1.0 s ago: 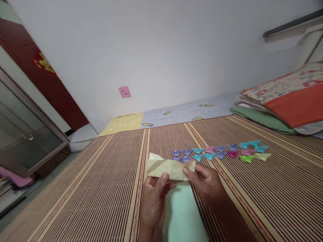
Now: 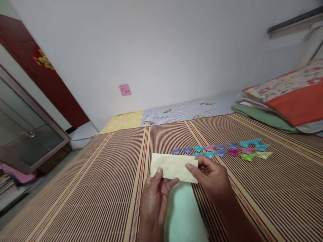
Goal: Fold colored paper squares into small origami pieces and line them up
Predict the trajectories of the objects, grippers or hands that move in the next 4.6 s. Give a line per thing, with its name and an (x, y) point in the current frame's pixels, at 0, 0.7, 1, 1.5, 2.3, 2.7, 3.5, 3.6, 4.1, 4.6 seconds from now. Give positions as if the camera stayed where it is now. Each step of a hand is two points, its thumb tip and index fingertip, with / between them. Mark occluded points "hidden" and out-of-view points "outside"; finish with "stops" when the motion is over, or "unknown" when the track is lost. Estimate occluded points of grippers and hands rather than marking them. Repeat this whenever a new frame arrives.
pale yellow origami paper: (174, 167) (178, 186) (180, 188) (183, 194) (188, 194) (187, 195) (181, 189) (180, 187) (182, 190) hidden
left hand: (166, 167)/(168, 168) (171, 188)/(173, 179) (175, 186)/(178, 183) (179, 181)/(183, 186) (182, 179)/(184, 193) (182, 177)/(186, 185) (174, 172)/(180, 176) (174, 171)/(179, 177) (174, 173)/(177, 181) unknown
right hand: (187, 163)/(193, 171) (186, 175)/(192, 184) (183, 176)/(188, 184) (185, 170)/(189, 178) (184, 174)/(184, 165) (181, 174)/(190, 178) (178, 179)/(173, 173) (176, 177)/(172, 172) (177, 178)/(173, 179) (194, 160)/(199, 173)

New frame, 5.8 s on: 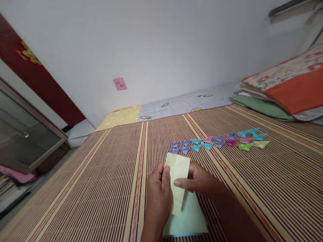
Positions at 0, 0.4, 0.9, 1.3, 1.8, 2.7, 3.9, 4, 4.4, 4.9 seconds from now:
pale yellow origami paper: (178, 179) (181, 188) (174, 155) (169, 160) (170, 163) (168, 167) (174, 185) (174, 185) (175, 184) (177, 185)
left hand: (169, 165)/(170, 179) (176, 171)/(172, 187) (175, 172)/(173, 170) (163, 164)/(167, 174) (155, 163)/(157, 164) (150, 164)/(145, 165) (169, 174)/(169, 178) stops
right hand: (175, 183)/(171, 178) (189, 164)/(190, 167) (184, 151)/(181, 148) (178, 156)/(176, 153) (179, 158)/(178, 153) (178, 160)/(180, 158) (175, 174)/(172, 164) (174, 174)/(172, 164) (176, 169)/(179, 168) (174, 168)/(176, 173)

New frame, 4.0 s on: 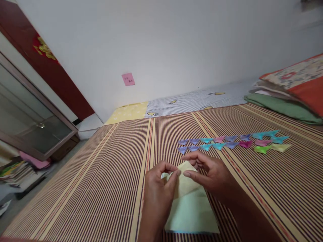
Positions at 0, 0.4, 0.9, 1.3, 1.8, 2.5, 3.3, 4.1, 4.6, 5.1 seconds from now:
pale yellow origami paper: (185, 182) (186, 181) (188, 182) (189, 183) (182, 174) (185, 178) (192, 186) (186, 180) (194, 192) (182, 164)
left hand: (178, 170)/(179, 176) (177, 169)/(179, 176) (179, 170)/(181, 176) (181, 171)/(185, 177) (171, 161)/(173, 171) (171, 162)/(174, 170) (182, 163)/(183, 174) (174, 162)/(176, 172) (187, 171)/(187, 182) (206, 184)/(196, 183)
right hand: (185, 171)/(183, 161) (188, 166)/(191, 165) (186, 165)/(187, 170) (187, 164)/(189, 171) (184, 180)/(174, 164) (179, 178)/(171, 174) (200, 154)/(210, 169) (191, 161)/(201, 175) (191, 167)/(196, 174) (201, 149)/(200, 157)

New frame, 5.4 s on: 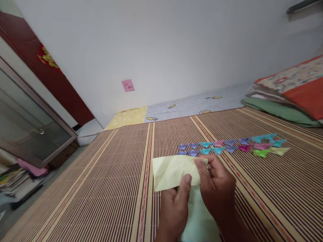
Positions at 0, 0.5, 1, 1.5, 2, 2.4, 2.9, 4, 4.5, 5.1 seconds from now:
pale yellow origami paper: (178, 171) (190, 160) (172, 165) (191, 178) (192, 192) (192, 185) (176, 180) (174, 167) (175, 163) (173, 166)
left hand: (189, 174)/(190, 195) (175, 165)/(178, 164) (157, 165)/(155, 167) (175, 171)/(181, 169) (187, 177)/(185, 174) (170, 170)/(173, 169) (170, 167)/(176, 166) (170, 165)/(174, 158) (165, 165)/(161, 167) (164, 165)/(162, 171)
right hand: (197, 159)/(197, 164) (212, 157)/(213, 158) (188, 164)/(189, 168) (192, 163)/(195, 171) (191, 163)/(193, 171) (191, 162)/(192, 167) (188, 173)/(178, 162) (185, 169)/(190, 178) (186, 165)/(189, 174) (184, 168)/(188, 176)

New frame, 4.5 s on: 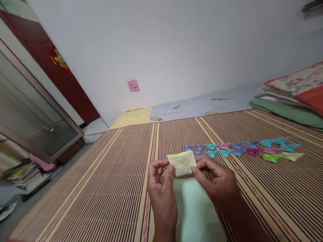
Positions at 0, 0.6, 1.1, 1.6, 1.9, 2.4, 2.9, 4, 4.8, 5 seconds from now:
pale yellow origami paper: (182, 163) (179, 166) (179, 166) (192, 172) (195, 177) (183, 164) (178, 163) (188, 174) (189, 162) (188, 161)
left hand: (172, 165)/(168, 166) (170, 165)/(168, 170) (169, 165)/(168, 170) (182, 169)/(174, 167) (189, 170)/(187, 183) (174, 166)/(174, 179) (170, 166)/(170, 174) (175, 175)/(178, 182) (188, 171)/(189, 185) (187, 171)/(188, 184)
right hand: (193, 166)/(196, 175) (190, 169)/(194, 177) (190, 169)/(194, 176) (196, 162)/(194, 168) (198, 162)/(197, 169) (193, 162)/(193, 166) (178, 178)/(180, 183) (192, 168)/(191, 172) (188, 169)/(189, 174) (193, 164)/(195, 174)

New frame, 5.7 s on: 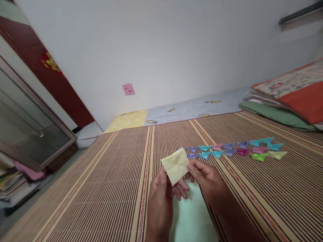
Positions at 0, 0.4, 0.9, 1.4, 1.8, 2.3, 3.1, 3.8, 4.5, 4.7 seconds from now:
pale yellow origami paper: (176, 166) (175, 167) (165, 170) (167, 162) (169, 160) (171, 162) (169, 162) (173, 160) stops
left hand: (164, 168)/(181, 175) (175, 171)/(179, 170) (163, 168)/(163, 164) (168, 166)/(170, 164) (169, 166)/(168, 165) (175, 168)/(171, 166) (170, 167)/(173, 164) (177, 168)/(179, 168) (178, 168)/(181, 170) (179, 167)/(182, 169)
right hand: (187, 163)/(190, 178) (187, 163)/(187, 176) (183, 178)/(172, 176) (182, 170)/(183, 180) (183, 168)/(183, 178) (184, 168)/(188, 179) (183, 171)/(180, 174) (185, 166)/(184, 171) stops

